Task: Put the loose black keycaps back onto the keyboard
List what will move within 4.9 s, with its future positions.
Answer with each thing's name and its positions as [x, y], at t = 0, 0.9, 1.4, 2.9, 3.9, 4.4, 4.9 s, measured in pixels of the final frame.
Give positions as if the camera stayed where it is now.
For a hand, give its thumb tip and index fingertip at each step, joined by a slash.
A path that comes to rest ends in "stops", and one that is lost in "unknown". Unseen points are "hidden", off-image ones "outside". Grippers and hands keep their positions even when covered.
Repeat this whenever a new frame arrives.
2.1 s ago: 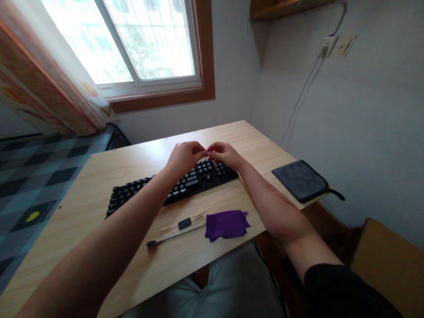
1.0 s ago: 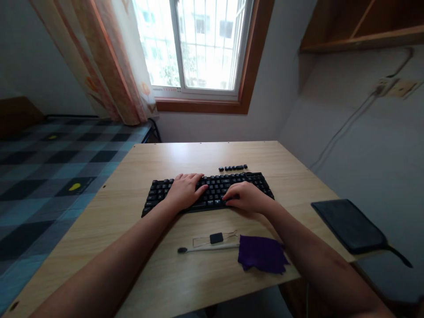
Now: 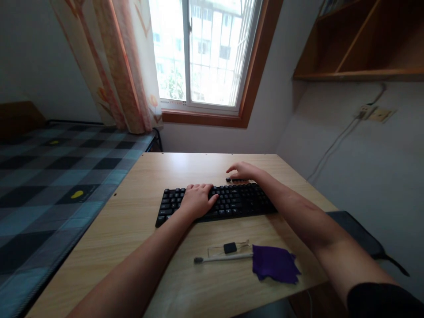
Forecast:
black keycap: [228, 179] [245, 205] [242, 210] [243, 212] hidden hidden hidden
black keycap: [234, 179] [234, 179] [234, 179] [234, 179] [233, 171] [248, 206] [248, 205]
right hand: [231, 177]/[226, 173] [247, 208]/[243, 206] [244, 213]/[242, 211] [244, 219]/[241, 213] [233, 175]/[232, 173] [252, 211]/[246, 208] [250, 213]/[247, 211]

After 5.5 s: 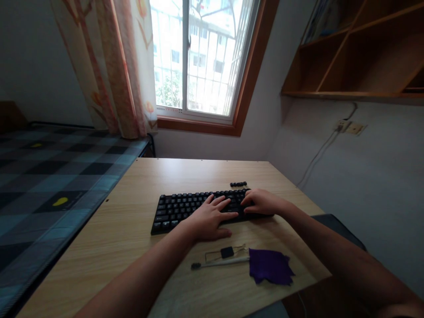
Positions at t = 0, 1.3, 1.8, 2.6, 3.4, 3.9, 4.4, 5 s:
black keycap: [232, 185] [259, 209] [249, 210] [248, 210] hidden hidden hidden hidden
black keycap: [237, 185] [237, 185] [237, 185] [237, 185] [237, 185] [236, 177] [254, 210] [252, 210]
left hand: [231, 236]/[239, 215] [237, 236]/[239, 214] [239, 233]/[245, 213] [238, 233]/[245, 213] [238, 234]/[244, 214] [238, 235]/[245, 214] [237, 234]/[244, 214] [238, 232]/[242, 205]
right hand: [245, 210]/[241, 208] [261, 211]/[255, 208] [253, 214]/[248, 209] [254, 217]/[247, 210] [236, 181]/[234, 177] [237, 181]/[236, 179] [257, 218]/[253, 214] [255, 217]/[252, 214]

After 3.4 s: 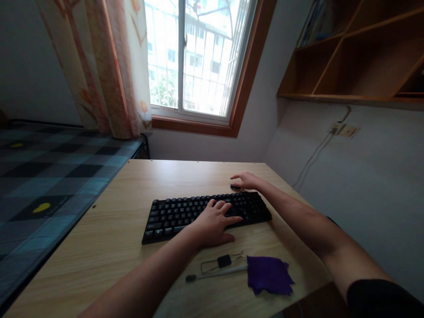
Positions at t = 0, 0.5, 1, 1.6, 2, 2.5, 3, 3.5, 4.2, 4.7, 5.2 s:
black keycap: [233, 185] [233, 181] [252, 216] [251, 216] [251, 216] [249, 210] hidden hidden hidden hidden hidden
black keycap: [237, 187] [237, 187] [237, 187] [237, 187] [237, 187] [237, 187] [236, 187] [254, 197] [257, 214] [257, 214] hidden
left hand: [236, 242]/[242, 219] [236, 242]/[243, 220] [235, 242]/[242, 219] [236, 239]/[240, 210] stops
right hand: [234, 185]/[231, 180] [235, 184]/[233, 182] [255, 223]/[251, 219] [253, 222]/[250, 219] [255, 221]/[251, 219] [252, 212]/[248, 211] [239, 192]/[235, 186] [256, 202]/[252, 201] [261, 219]/[255, 217] [260, 217]/[255, 216] unknown

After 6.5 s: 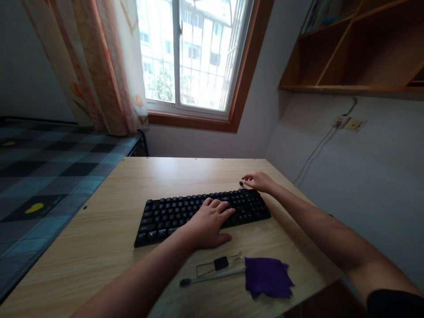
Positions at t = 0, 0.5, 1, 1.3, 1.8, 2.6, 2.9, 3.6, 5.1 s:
black keycap: [241, 183] [243, 183] [265, 210] [264, 210] [264, 211] [264, 212] hidden hidden hidden
left hand: [232, 239]/[237, 211] [231, 239]/[237, 211] [231, 239]/[237, 210] [231, 239]/[237, 210] [232, 239]/[238, 211] [231, 239]/[237, 210] [231, 238]/[237, 210] [237, 226]/[242, 215] [333, 289]/[338, 273]
right hand: [245, 183]/[242, 181] [245, 186]/[243, 184] [268, 213]/[261, 209] [268, 213]/[260, 210] [267, 216]/[261, 211] [267, 216]/[260, 210] [267, 219]/[260, 212] [282, 180]/[277, 179] [281, 179]/[277, 179]

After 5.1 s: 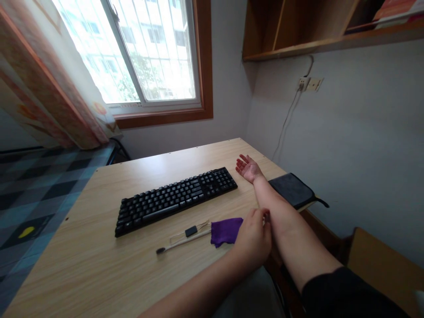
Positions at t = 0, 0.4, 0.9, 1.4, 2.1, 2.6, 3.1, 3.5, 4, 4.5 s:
gray and yellow cleaning cloth: [292, 191] [292, 191] [292, 191] [292, 191] [286, 192] [195, 141] [145, 145] [148, 146] [159, 152] [168, 163]
left hand: [268, 230]/[274, 218] [269, 232]/[274, 224] [273, 243]/[275, 232] [237, 233]/[244, 229] [118, 191]/[119, 190] [163, 165]/[164, 158] [137, 154]/[139, 155] [141, 154]/[140, 157] [159, 156]/[159, 156] [174, 165]/[176, 167]
right hand: [246, 156]/[242, 156] [245, 156]/[241, 156] [245, 157]/[242, 158] [243, 160]/[240, 161] [270, 188]/[268, 182] [203, 123]/[202, 120] [166, 138]/[167, 139] [172, 148]/[173, 146] [172, 146]/[168, 147] [176, 154]/[169, 150]

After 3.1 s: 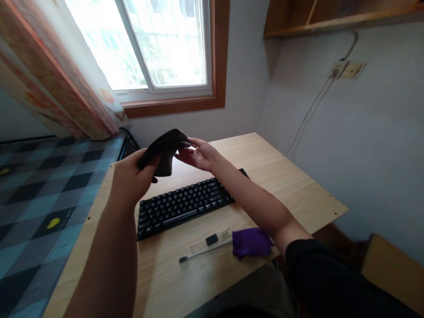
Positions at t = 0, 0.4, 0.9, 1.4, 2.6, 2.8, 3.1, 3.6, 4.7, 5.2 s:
gray and yellow cleaning cloth: [166, 149] [172, 149] [184, 156] [192, 172] [191, 178] [190, 174] [185, 168] [178, 176] [142, 217] [120, 224]
left hand: [157, 160]/[158, 159] [162, 159]/[160, 161] [180, 161]/[179, 158] [194, 168]/[194, 169] [188, 173]/[189, 173] [184, 174]/[187, 171] [196, 179]/[197, 165] [171, 158]/[171, 150] [170, 222]/[170, 220] [180, 226]/[171, 211]
right hand: [185, 138]/[186, 139] [191, 148]/[191, 145] [190, 146]/[186, 147] [194, 154]/[187, 150] [194, 160]/[190, 161] [196, 154]/[191, 157] [198, 146]/[190, 148] [197, 152]/[187, 144] [164, 206]/[154, 205] [146, 206]/[138, 209]

